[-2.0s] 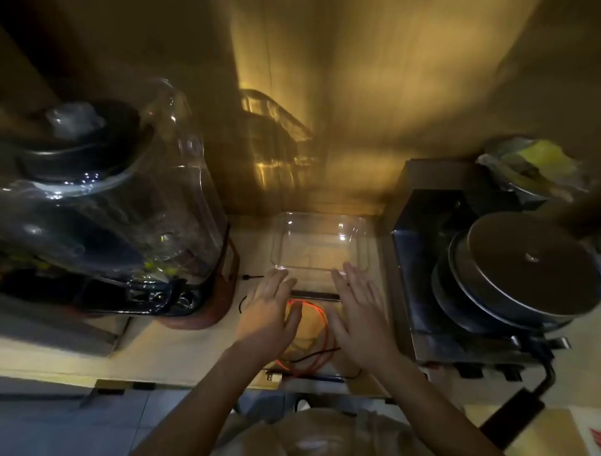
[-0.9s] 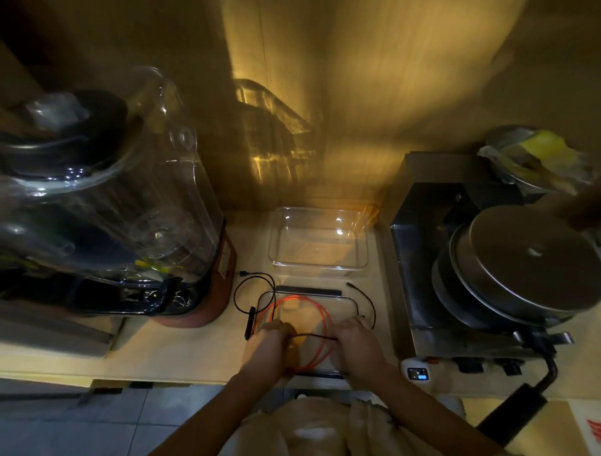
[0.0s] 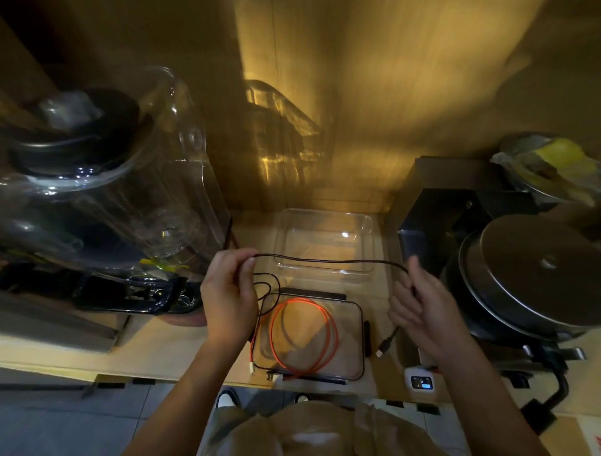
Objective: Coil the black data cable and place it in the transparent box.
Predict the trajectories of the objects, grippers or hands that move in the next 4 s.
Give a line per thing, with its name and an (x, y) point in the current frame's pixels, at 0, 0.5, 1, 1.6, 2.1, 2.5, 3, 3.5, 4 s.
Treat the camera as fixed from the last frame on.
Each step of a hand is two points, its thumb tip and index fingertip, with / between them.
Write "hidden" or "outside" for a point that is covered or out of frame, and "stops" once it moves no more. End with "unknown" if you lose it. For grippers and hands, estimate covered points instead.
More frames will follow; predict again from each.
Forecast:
black data cable: (319, 260) (346, 252) (350, 267) (352, 330) (335, 302) (362, 285) (384, 264) (367, 281) (329, 324)
left hand: (247, 259)/(255, 252) (259, 264)/(267, 256) (279, 292)/(289, 290) (312, 312)/(326, 314) (303, 278)/(305, 279) (282, 281)/(283, 280) (272, 288)/(271, 290) (302, 309)/(298, 322) (321, 286)/(311, 303)
right hand: (411, 261)/(401, 289) (460, 243)/(462, 267) (460, 229)/(450, 232) (377, 262)/(354, 274) (364, 282)/(367, 323) (413, 266)/(417, 297) (455, 244)/(455, 270) (416, 241)/(403, 263) (332, 289)/(326, 325)

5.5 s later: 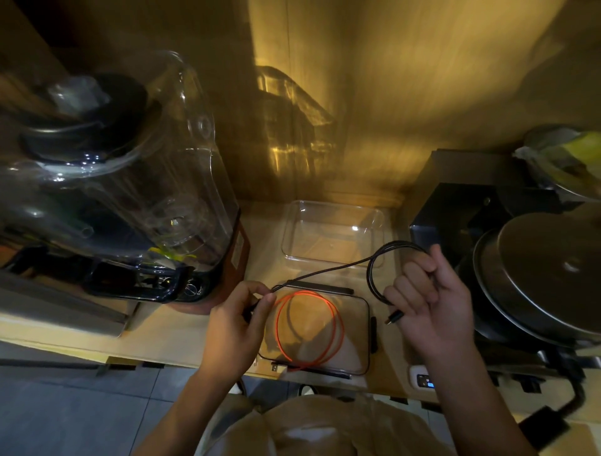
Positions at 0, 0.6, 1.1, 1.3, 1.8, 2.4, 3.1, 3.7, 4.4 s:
black data cable: (380, 265) (382, 280) (352, 310) (350, 318) (343, 313) (366, 288) (349, 298) (335, 286) (310, 245)
left hand: (273, 294)/(270, 296) (302, 311)/(302, 317) (337, 299)/(331, 311) (342, 288)/(326, 298) (327, 277)/(315, 288) (311, 309)/(319, 305) (337, 332)/(330, 318) (329, 310)/(330, 298) (318, 265)/(319, 261)
right hand: (429, 248)/(424, 267) (416, 248)/(402, 270) (359, 277)/(343, 306) (350, 279)/(329, 314) (363, 279)/(360, 313) (395, 259)/(388, 284) (377, 267)/(365, 292) (357, 262)/(335, 269) (321, 259)/(310, 250)

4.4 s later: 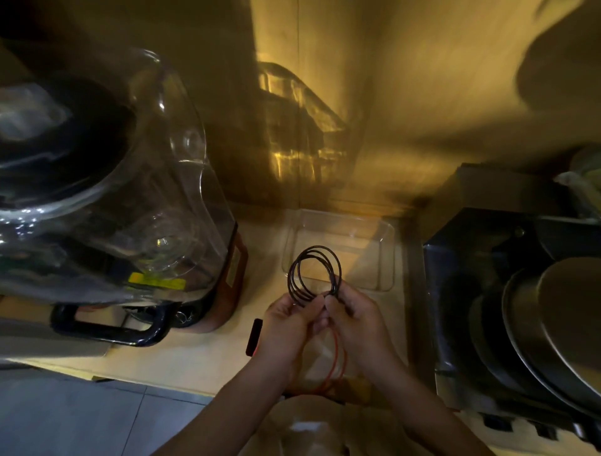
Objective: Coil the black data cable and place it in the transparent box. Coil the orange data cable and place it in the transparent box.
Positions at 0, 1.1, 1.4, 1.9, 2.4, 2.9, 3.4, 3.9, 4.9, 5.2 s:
black data cable: (315, 276) (320, 247) (317, 243) (310, 240) stops
orange data cable: (327, 357) (327, 357) (327, 357) (327, 357) (327, 357) (327, 357) (327, 357) (327, 357) (307, 353) (308, 352)
left hand: (322, 302)/(324, 295) (320, 256)/(326, 257) (314, 250)/(324, 250) (306, 243)/(315, 246) (307, 244)/(316, 248) (305, 244)/(313, 248) (295, 258)/(304, 258) (271, 316)/(282, 317) (276, 350)/(283, 348) (279, 353)/(280, 348)
right hand: (327, 295)/(314, 286) (335, 254)/(331, 246) (328, 248)/(328, 241) (315, 243)/(316, 240) (331, 249)/(321, 238) (337, 247)/(332, 243) (341, 253)/(337, 247) (343, 305)/(339, 304) (349, 347)/(335, 351) (339, 356)/(339, 349)

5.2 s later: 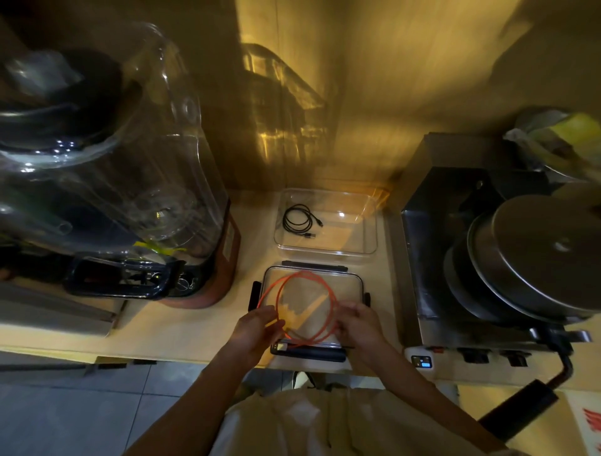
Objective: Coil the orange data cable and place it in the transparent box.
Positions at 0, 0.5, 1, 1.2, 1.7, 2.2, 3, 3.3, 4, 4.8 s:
orange data cable: (304, 308) (302, 307) (298, 306) (297, 307) (295, 307) (304, 309) (309, 287) (314, 292) (324, 288) (332, 294)
left hand: (277, 314)/(278, 311) (271, 316)/(274, 312) (295, 358)/(292, 346) (291, 356)/(296, 352) (305, 360)/(311, 361) (320, 353)/(329, 352) (329, 328)/(319, 314) (318, 300)/(318, 297) (297, 286)/(303, 294) (327, 303)/(328, 304)
right hand: (332, 313)/(332, 308) (332, 311)/(332, 306) (330, 311)/(328, 306) (330, 313)/(330, 308) (330, 309)/(323, 303) (343, 299)/(340, 311) (349, 272)/(325, 284) (355, 267)/(340, 287) (389, 256)/(402, 286) (401, 240)/(387, 253)

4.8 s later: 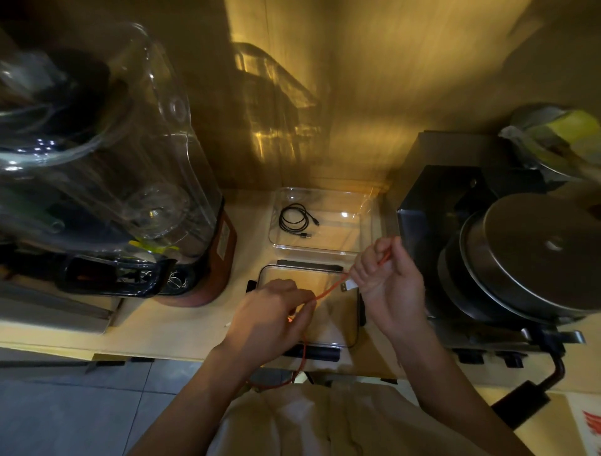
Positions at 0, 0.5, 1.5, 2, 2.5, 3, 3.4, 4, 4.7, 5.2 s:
orange data cable: (324, 293) (344, 297) (317, 303) (341, 262) (358, 250) (357, 302) (349, 287) (327, 314) (352, 279) (343, 265)
left hand: (315, 302)/(318, 303) (344, 317)/(345, 307) (277, 254)/(283, 252) (284, 264)/(286, 267) (285, 283)/(287, 283) (324, 317)/(319, 319) (325, 315)/(317, 306) (303, 299)/(296, 293) (285, 280)/(282, 285) (251, 269)/(250, 274)
right hand: (390, 239)/(375, 252) (341, 253)/(325, 284) (300, 334)/(328, 347) (378, 262)/(401, 306) (438, 223)/(434, 266) (408, 222)/(386, 250) (310, 292)/(318, 314) (308, 347)/(335, 367) (361, 263)/(384, 297) (362, 252)/(383, 285)

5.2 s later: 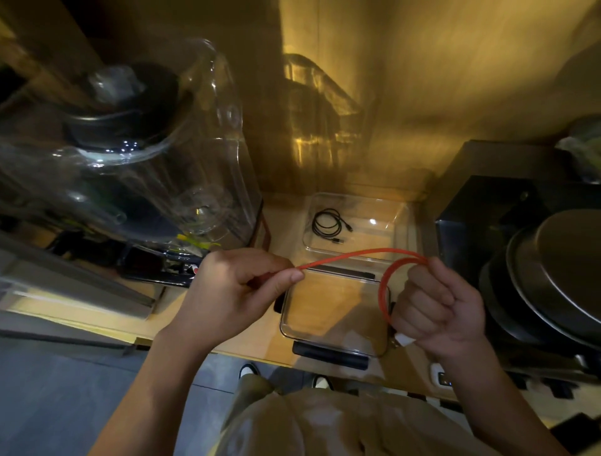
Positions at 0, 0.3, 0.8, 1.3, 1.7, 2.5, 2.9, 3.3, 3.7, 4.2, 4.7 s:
orange data cable: (387, 271) (407, 260) (424, 257) (418, 287) (373, 301) (388, 300) (388, 299) (371, 321) (368, 317) (357, 297) (358, 294)
left hand: (297, 268)/(295, 273) (323, 274)/(323, 269) (325, 304)/(325, 303) (364, 321)/(364, 324) (359, 297)/(344, 294) (351, 303)/(367, 297) (332, 285)/(336, 262) (366, 279)/(379, 276) (354, 287)/(361, 300) (328, 271)/(337, 279) (338, 277)/(351, 274)
right hand: (406, 259)/(427, 294) (445, 241)/(462, 282) (502, 227)/(496, 254) (398, 252)/(384, 291) (357, 306)/(369, 348) (398, 267)/(423, 312) (382, 275)/(410, 311) (361, 298)/(390, 325) (368, 277)/(385, 312) (383, 266)/(349, 280) (382, 266)/(370, 282)

